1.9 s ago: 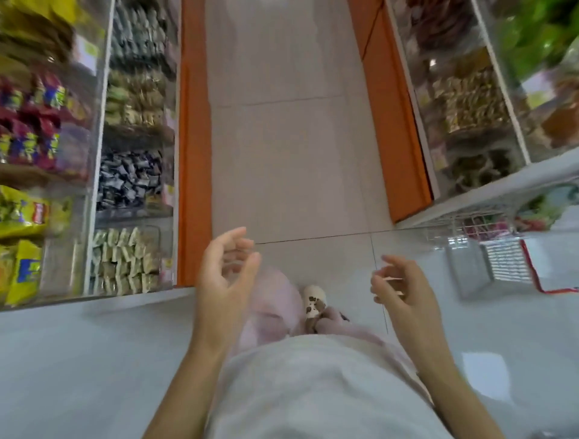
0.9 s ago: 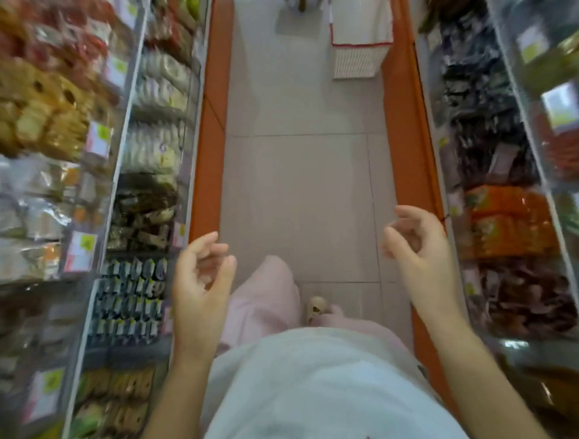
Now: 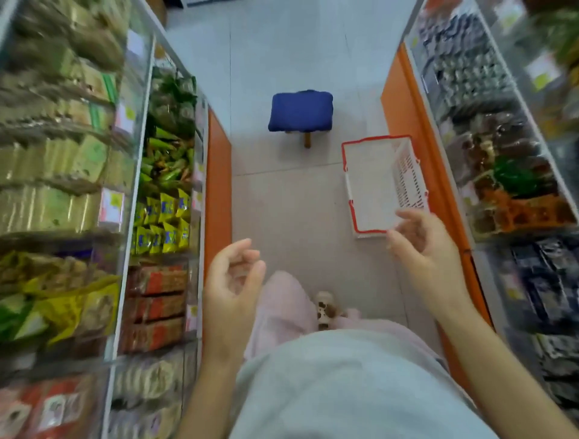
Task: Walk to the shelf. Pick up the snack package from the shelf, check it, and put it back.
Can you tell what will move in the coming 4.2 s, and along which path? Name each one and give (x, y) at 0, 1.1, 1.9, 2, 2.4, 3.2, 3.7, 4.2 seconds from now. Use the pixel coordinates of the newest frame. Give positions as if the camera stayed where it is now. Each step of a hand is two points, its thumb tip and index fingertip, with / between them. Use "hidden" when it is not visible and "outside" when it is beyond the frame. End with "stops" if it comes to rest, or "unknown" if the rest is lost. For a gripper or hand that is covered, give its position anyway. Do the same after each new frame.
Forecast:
left hand: (258, 263)/(252, 241) outside (419, 23)/(432, 11) (418, 23)/(432, 11) (419, 11)/outside (408, 10)/(413, 17) (412, 7)/(417, 13) (407, 11)/(412, 15)
right hand: (388, 230)/(392, 209) outside (427, 21)/(431, 21) (424, 19)/(430, 19) (428, 13)/(429, 15) (417, 25)/(419, 27) (415, 30)/(418, 27) (422, 27)/(423, 21)

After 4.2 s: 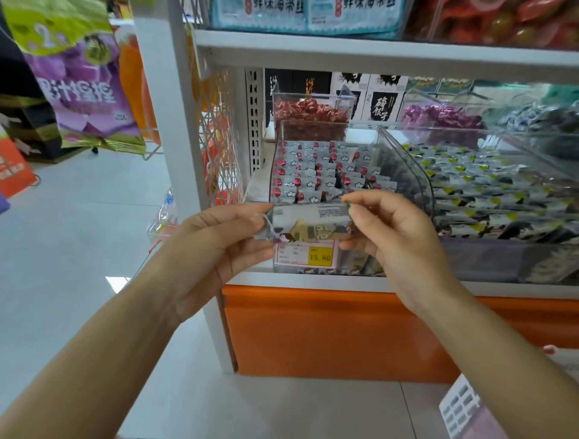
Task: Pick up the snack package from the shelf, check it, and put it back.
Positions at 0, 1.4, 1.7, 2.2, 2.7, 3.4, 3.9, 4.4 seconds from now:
small white and yellow cartoon snack packet: (308, 223) (307, 240) (307, 205) (300, 197) (286, 220) stops
small white and yellow cartoon snack packet: hidden hidden hidden hidden (282, 201) (304, 166) (331, 189) (326, 193)
left hand: (264, 223)/(282, 218) (296, 243)/(299, 222) (283, 199)/(282, 175) (292, 248)/(274, 164) (289, 241)/(283, 169) (295, 240)/(294, 203) (289, 189)/(298, 202) (279, 191)/(287, 194)
right hand: (349, 209)/(339, 199) (331, 216)/(320, 230) (333, 207)/(339, 184) (292, 188)/(302, 162) (292, 183)/(287, 197) (331, 136)/(327, 139) (375, 180)/(369, 182) (372, 201)/(365, 199)

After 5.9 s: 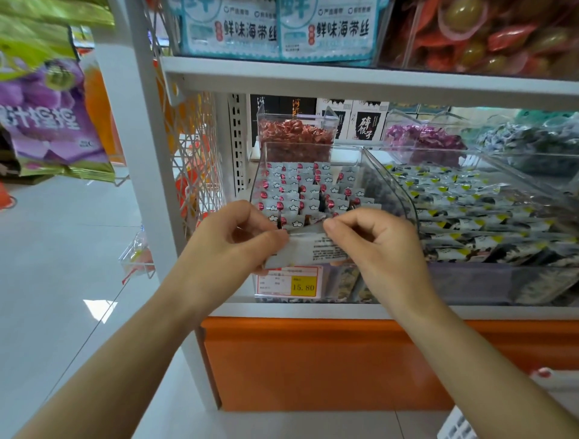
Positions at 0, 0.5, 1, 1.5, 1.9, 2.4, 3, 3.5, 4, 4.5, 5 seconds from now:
small white and yellow cartoon snack packet: (303, 246) (297, 254) (308, 263) (297, 215) (321, 197) (270, 210) (264, 232) stops
small white and yellow cartoon snack packet: hidden hidden hidden hidden hidden hidden (265, 219) (309, 195) (310, 219) (305, 216) (299, 211)
left hand: (286, 233)/(278, 238) (273, 227)/(277, 242) (279, 240)/(285, 254) (267, 219)/(269, 213) (270, 242)/(268, 228) (260, 236)/(267, 236) (242, 215)/(254, 203) (254, 207)/(252, 180) (261, 218)/(266, 223) (251, 211)/(254, 224) (246, 212)/(249, 218)
right hand: (324, 222)/(319, 232) (324, 231)/(315, 248) (330, 231)/(327, 243) (327, 227)/(318, 192) (334, 184)/(345, 174) (253, 210)/(262, 202) (258, 216)/(263, 210) (353, 176)/(347, 181) (359, 223)/(351, 219) (355, 219)/(350, 214) (344, 225)/(348, 214)

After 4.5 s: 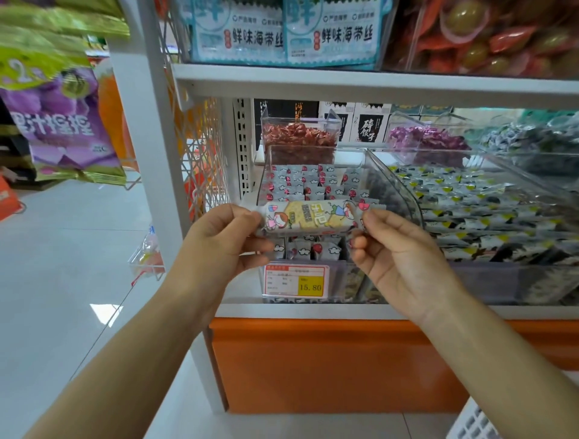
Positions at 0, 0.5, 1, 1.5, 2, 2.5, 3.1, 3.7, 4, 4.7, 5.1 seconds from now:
small white and yellow cartoon snack packet: (312, 216) (306, 212) (308, 221) (309, 230) (312, 243) (306, 250) (311, 218) (284, 201) (270, 219) (270, 219) hidden
small white and yellow cartoon snack packet: hidden hidden hidden hidden hidden hidden hidden hidden (271, 207) (285, 177) (312, 212)
left hand: (259, 212)/(262, 225) (254, 214)/(257, 219) (263, 222)/(266, 221) (279, 232)/(283, 210) (291, 242)/(299, 220) (280, 231)/(286, 244) (287, 213)/(284, 193) (290, 244)/(273, 202) (287, 245)/(259, 183) (270, 220)/(249, 174) (265, 204)/(277, 213)
right hand: (361, 219)/(356, 214) (350, 225)/(354, 215) (359, 225)/(355, 216) (346, 223)/(345, 221) (343, 221)/(337, 226) (331, 224)/(327, 233) (328, 222)/(333, 196) (268, 205)/(277, 189) (279, 203)/(265, 209) (297, 148)/(297, 150) (353, 200)/(349, 201)

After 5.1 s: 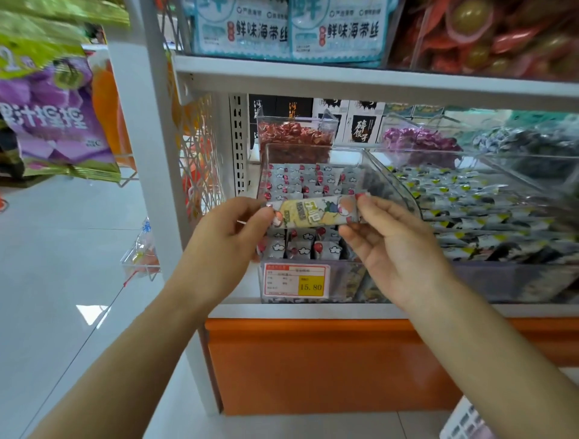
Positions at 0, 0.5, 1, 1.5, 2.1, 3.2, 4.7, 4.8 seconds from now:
small white and yellow cartoon snack packet: (314, 211) (303, 213) (307, 215) (311, 222) (322, 240) (319, 254) (270, 205) (270, 205)
left hand: (267, 202)/(278, 211) (240, 199)/(257, 218) (254, 210)/(263, 213) (281, 212)/(271, 214) (299, 240)/(296, 218) (284, 240)/(292, 229) (289, 230)/(258, 177) (289, 228)/(259, 178)
right hand: (356, 199)/(352, 200) (350, 232)/(350, 219) (352, 221)/(349, 210) (346, 217)/(349, 218) (344, 217)/(340, 229) (350, 229)/(339, 242) (277, 178)/(272, 186) (271, 185)/(270, 189)

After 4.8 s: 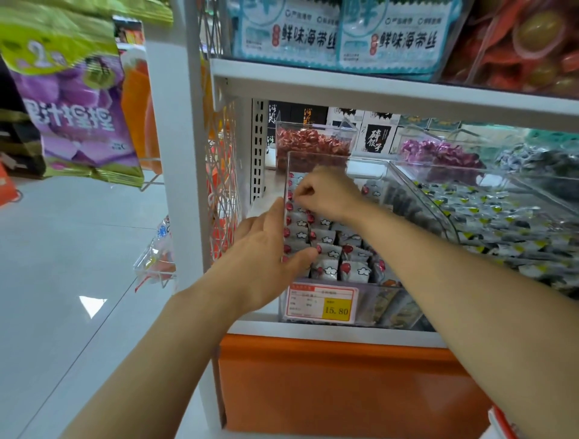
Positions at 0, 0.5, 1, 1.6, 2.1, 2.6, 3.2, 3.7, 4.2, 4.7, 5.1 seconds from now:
small white and yellow cartoon snack packet: (296, 203) (336, 179) (372, 231) (376, 243) (385, 256) (375, 277) (376, 277) (370, 275) (395, 207) (401, 202) (335, 187)
left hand: (317, 245)/(285, 189) (302, 224)/(278, 179) (309, 216)/(312, 227) (305, 219)/(312, 230) (327, 244)/(335, 218) (334, 252)/(316, 259) (348, 271)/(333, 253) (333, 255)/(326, 249) (320, 213)/(314, 193) (325, 214)/(313, 209) (326, 232)/(306, 217)
right hand: (294, 195)/(292, 199) (367, 159)/(366, 163) (404, 232)/(393, 230) (406, 227)/(388, 224) (388, 235)/(385, 237) (376, 241)/(376, 250) (372, 246)/(371, 258) (385, 251)/(364, 259) (395, 194)/(400, 191) (395, 190)/(406, 187) (323, 173)/(335, 167)

